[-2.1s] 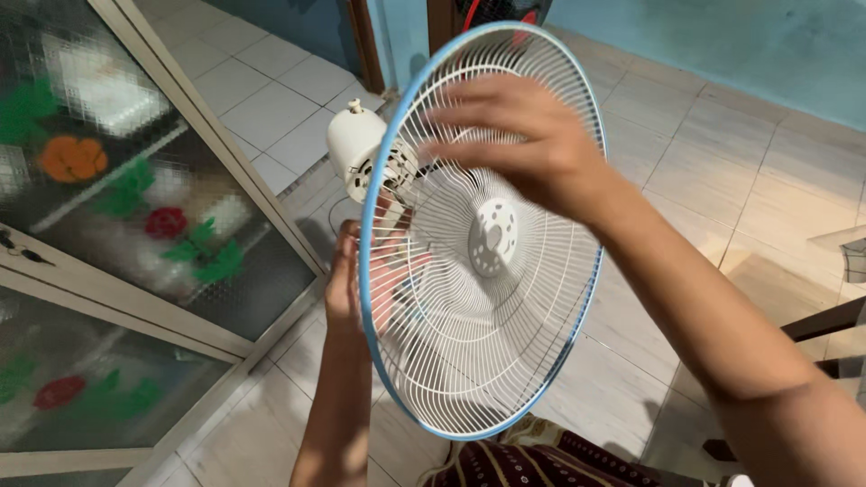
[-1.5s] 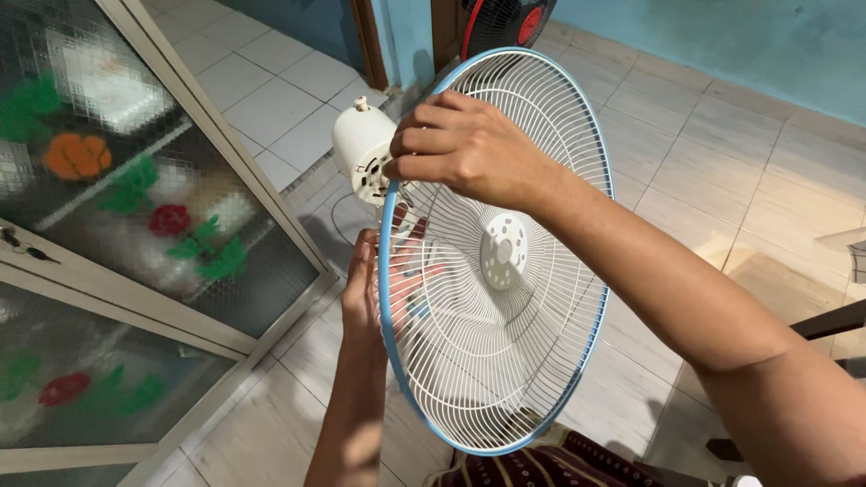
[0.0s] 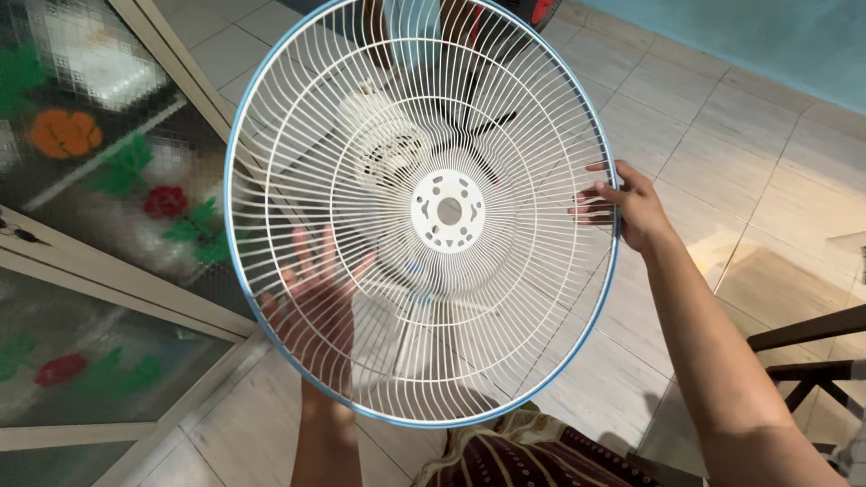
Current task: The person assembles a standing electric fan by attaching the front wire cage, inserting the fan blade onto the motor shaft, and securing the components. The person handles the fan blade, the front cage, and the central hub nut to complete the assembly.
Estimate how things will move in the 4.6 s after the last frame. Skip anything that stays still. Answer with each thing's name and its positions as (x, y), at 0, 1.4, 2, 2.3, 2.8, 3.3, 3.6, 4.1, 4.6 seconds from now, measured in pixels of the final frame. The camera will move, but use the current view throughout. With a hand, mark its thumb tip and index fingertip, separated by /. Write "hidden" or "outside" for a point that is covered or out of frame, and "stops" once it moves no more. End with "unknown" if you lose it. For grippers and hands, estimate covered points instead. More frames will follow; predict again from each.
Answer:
blue-rimmed wire fan cage: (433, 211) (429, 198) (418, 174) (417, 169) (409, 164) (403, 161) (406, 166) (405, 171) (398, 172)
left hand: (268, 297)/(282, 244) (307, 319)/(294, 301) (288, 299)/(268, 279) (295, 288)/(279, 265) (291, 278)/(273, 256) (289, 273)/(267, 252) (288, 270)/(268, 250) (291, 266)/(272, 253) (279, 263)/(259, 252)
right hand: (599, 183)/(588, 169) (585, 142)/(590, 133) (590, 98)/(602, 81) (580, 94)/(590, 81) (569, 89)/(580, 63) (573, 87)/(583, 55) (576, 89)/(586, 78) (593, 79)/(579, 83) (595, 80)/(583, 84)

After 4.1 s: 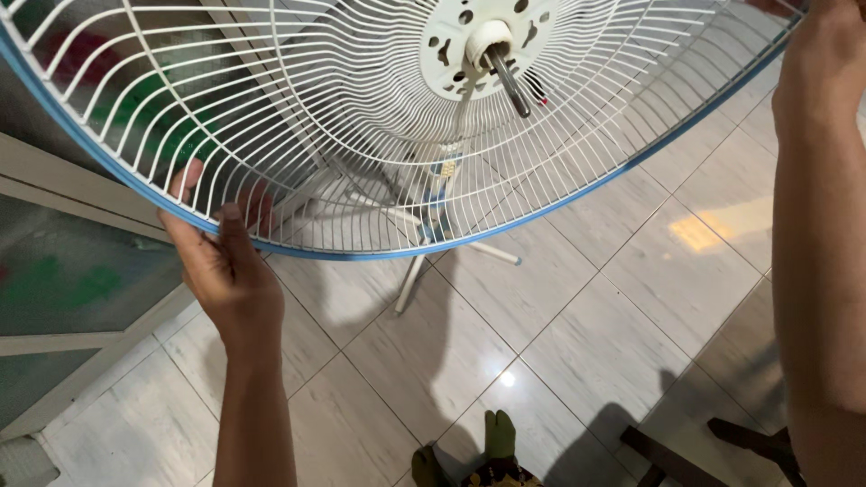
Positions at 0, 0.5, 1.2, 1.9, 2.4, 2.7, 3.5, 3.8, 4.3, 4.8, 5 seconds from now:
blue-rimmed wire fan cage: (460, 74) (445, 75) (442, 73) (461, 67) (460, 64) (471, 54) (455, 56) (461, 60) (453, 67) (448, 65) (433, 76)
left hand: (227, 206)/(198, 173) (209, 195)/(174, 165) (254, 208)/(212, 180) (323, 246)/(289, 261) (449, 71)/(472, 95) (451, 76)/(479, 75) (437, 85)/(451, 92) (438, 89)/(452, 94) (436, 91)/(455, 98) (432, 93)/(449, 91) (424, 92)/(446, 96)

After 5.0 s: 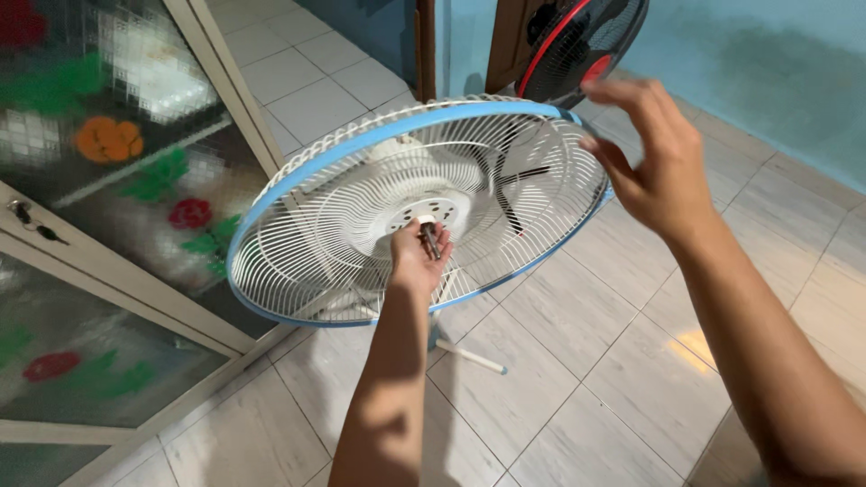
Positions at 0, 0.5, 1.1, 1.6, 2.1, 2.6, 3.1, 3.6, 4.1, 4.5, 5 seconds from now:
blue-rimmed wire fan cage: (419, 212) (405, 214) (415, 234) stops
left hand: (415, 222)/(431, 224) (399, 221)/(426, 226) (399, 257)/(411, 254) (460, 326)/(462, 305) (702, 446)/(711, 426) outside outside outside outside outside outside
right hand: (584, 142)/(598, 94) (602, 280)/(612, 251) (515, 288)/(517, 265) (541, 317)/(541, 292) outside/(800, 466) outside outside outside outside outside outside

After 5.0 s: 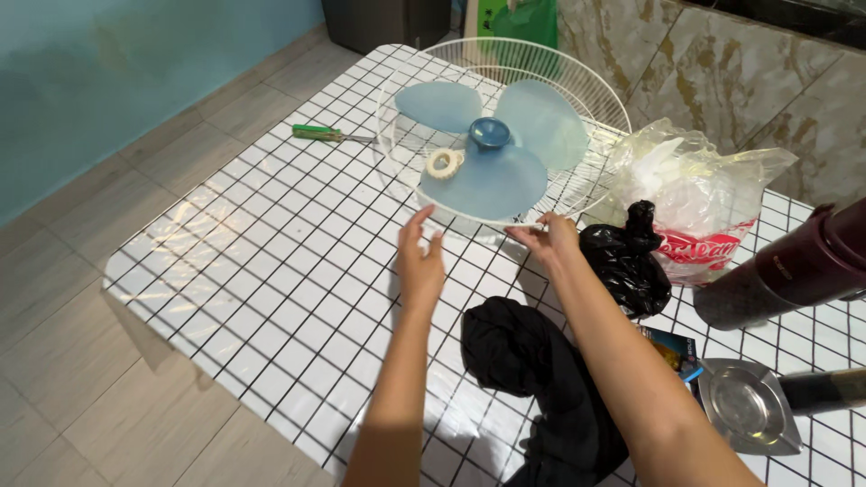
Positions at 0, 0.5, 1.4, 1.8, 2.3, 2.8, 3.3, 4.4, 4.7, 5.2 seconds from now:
white wire fan cage: (503, 131) (390, 267) (394, 325) (405, 350) (405, 350) (405, 350) hidden hidden hidden hidden
blue fan blade: (489, 134) (387, 253) (391, 319) (396, 334) (396, 334) (396, 334) hidden hidden hidden hidden
cream plastic ring nut: (441, 164) (441, 164) (406, 420) (414, 410) outside outside outside hidden hidden hidden
left hand: (440, 235)/(432, 209) (356, 325)/(349, 294) (425, 451)/(397, 431) (413, 453)/(418, 438) outside outside outside unknown
right hand: (540, 219)/(542, 220) (526, 288)/(514, 263) (539, 310)/(535, 293) (522, 382)/(517, 346) outside outside outside unknown

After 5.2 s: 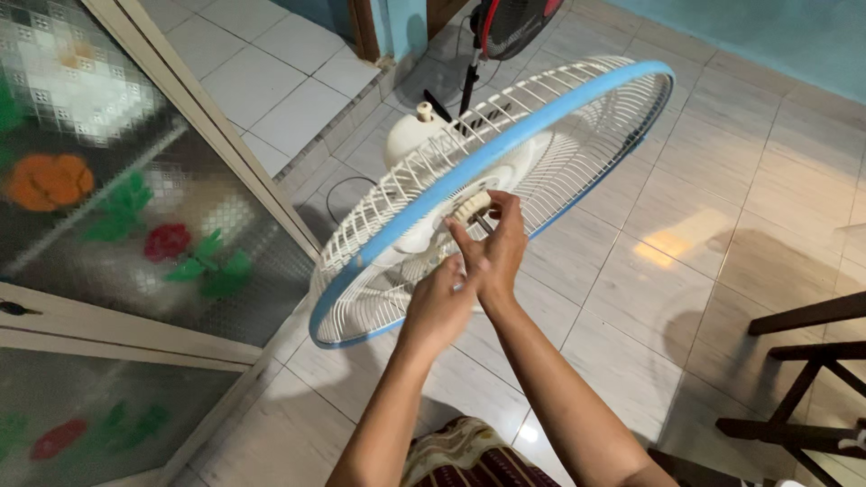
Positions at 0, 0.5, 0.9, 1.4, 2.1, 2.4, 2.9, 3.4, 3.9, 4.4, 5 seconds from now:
blue-rimmed wire fan cage: (487, 192) (506, 192) (508, 191) (502, 191) stops
left hand: (485, 255)/(462, 248) (447, 141)/(462, 80) (437, 143)/(451, 88) (431, 144)/(447, 89) (433, 142)/(443, 92) (435, 140)/(449, 92) (440, 141)/(450, 95) (439, 142)/(452, 95) (442, 145)/(452, 96) stops
right hand: (446, 222)/(488, 198) (453, 209)/(485, 206) (467, 198)/(475, 229) (446, 213)/(485, 216) (450, 219)/(487, 211) (454, 212)/(489, 215) (467, 192)/(502, 198) (452, 222)/(491, 198) (474, 191)/(497, 206) (454, 220)/(490, 204) (455, 224)/(485, 201)

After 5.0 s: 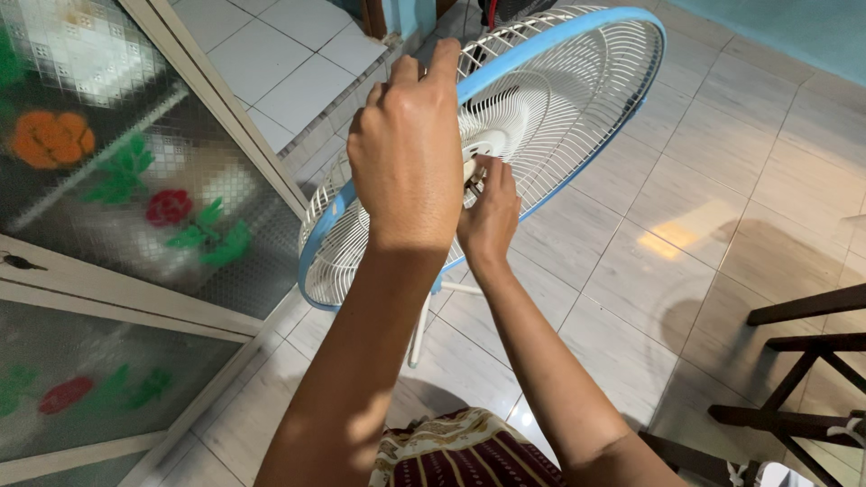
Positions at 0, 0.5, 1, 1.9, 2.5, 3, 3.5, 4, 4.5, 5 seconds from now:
right hand: (446, 188)/(476, 165) (451, 191)/(482, 164) (442, 206)/(457, 180) (483, 177)/(496, 164) (442, 197)/(462, 168) (452, 209)/(472, 181) (450, 203)/(455, 180) (471, 185)/(476, 169) (471, 183)/(476, 166) (458, 182)/(478, 181)

